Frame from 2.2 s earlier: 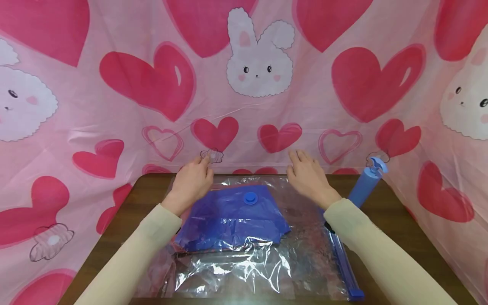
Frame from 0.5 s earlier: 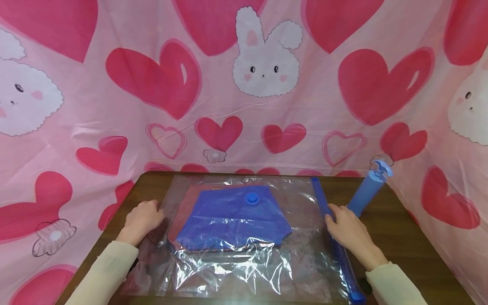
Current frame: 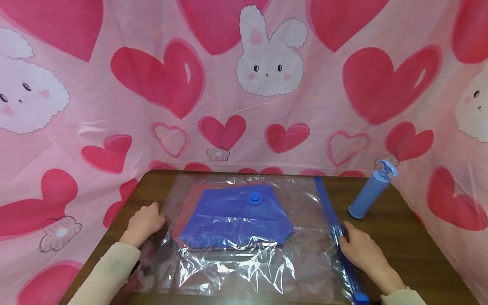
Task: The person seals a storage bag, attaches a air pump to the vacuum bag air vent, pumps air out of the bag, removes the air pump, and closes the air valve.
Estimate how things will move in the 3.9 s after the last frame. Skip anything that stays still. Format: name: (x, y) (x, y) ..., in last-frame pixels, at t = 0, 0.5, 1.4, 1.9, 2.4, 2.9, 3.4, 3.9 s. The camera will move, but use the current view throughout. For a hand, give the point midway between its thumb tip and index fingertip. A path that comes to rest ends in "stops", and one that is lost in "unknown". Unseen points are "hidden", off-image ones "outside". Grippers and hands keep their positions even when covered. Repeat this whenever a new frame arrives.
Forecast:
clear vacuum storage bag with clothes inside: (246, 228) (245, 229) (245, 228) (244, 228) (236, 228) (235, 227) (235, 227) (231, 228)
left hand: (155, 216) (157, 219) (156, 218) (155, 218) (147, 219) stops
right hand: (344, 232) (346, 241) (344, 241) (343, 241) (337, 241) (337, 246) (336, 245) (331, 242)

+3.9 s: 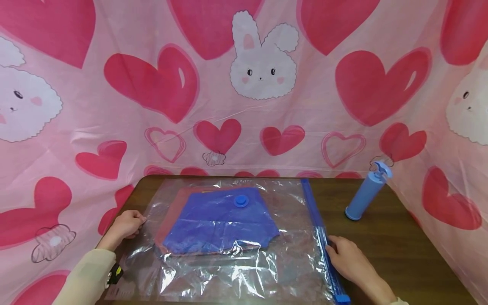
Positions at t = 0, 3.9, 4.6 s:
clear vacuum storage bag with clothes inside: (228, 232) (208, 232) (208, 232)
small blue zipper slider clip: (342, 299) (315, 299) (307, 279)
left hand: (140, 223) (135, 218) (197, 220)
right hand: (329, 245) (315, 295) (309, 281)

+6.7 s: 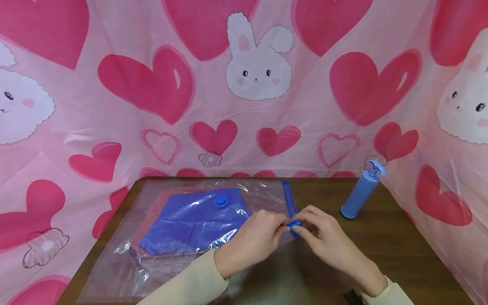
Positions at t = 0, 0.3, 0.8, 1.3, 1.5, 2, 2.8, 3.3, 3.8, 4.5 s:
left hand: (292, 232) (290, 231) (288, 230) (285, 230) (282, 232) (291, 227) (288, 221) (293, 226) (293, 220) (289, 215)

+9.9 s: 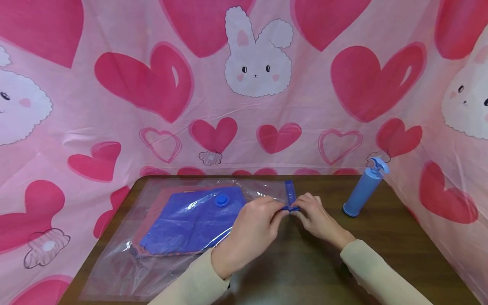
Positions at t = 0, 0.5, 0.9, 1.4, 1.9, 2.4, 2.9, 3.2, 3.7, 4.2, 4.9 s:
small blue zipper slider clip: (294, 208) (295, 208) (296, 205) (295, 202) (295, 200) (294, 196) (293, 192) stops
left hand: (288, 213) (288, 216) (287, 217) (286, 213) (287, 215) (289, 215) (287, 215) (287, 215) (285, 214) (283, 214) (287, 225)
right hand: (291, 214) (291, 213) (291, 210) (291, 207) (291, 205) (292, 200) (291, 196) (291, 194) (291, 191) (292, 190) (296, 190)

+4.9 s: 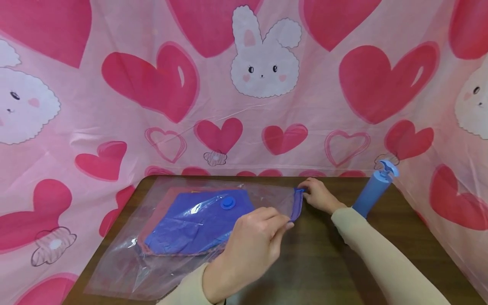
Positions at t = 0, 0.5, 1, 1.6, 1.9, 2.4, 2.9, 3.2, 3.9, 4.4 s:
left hand: (293, 229) (307, 250) (306, 255) (309, 257) (309, 257) (308, 260) (308, 260) (308, 261) stops

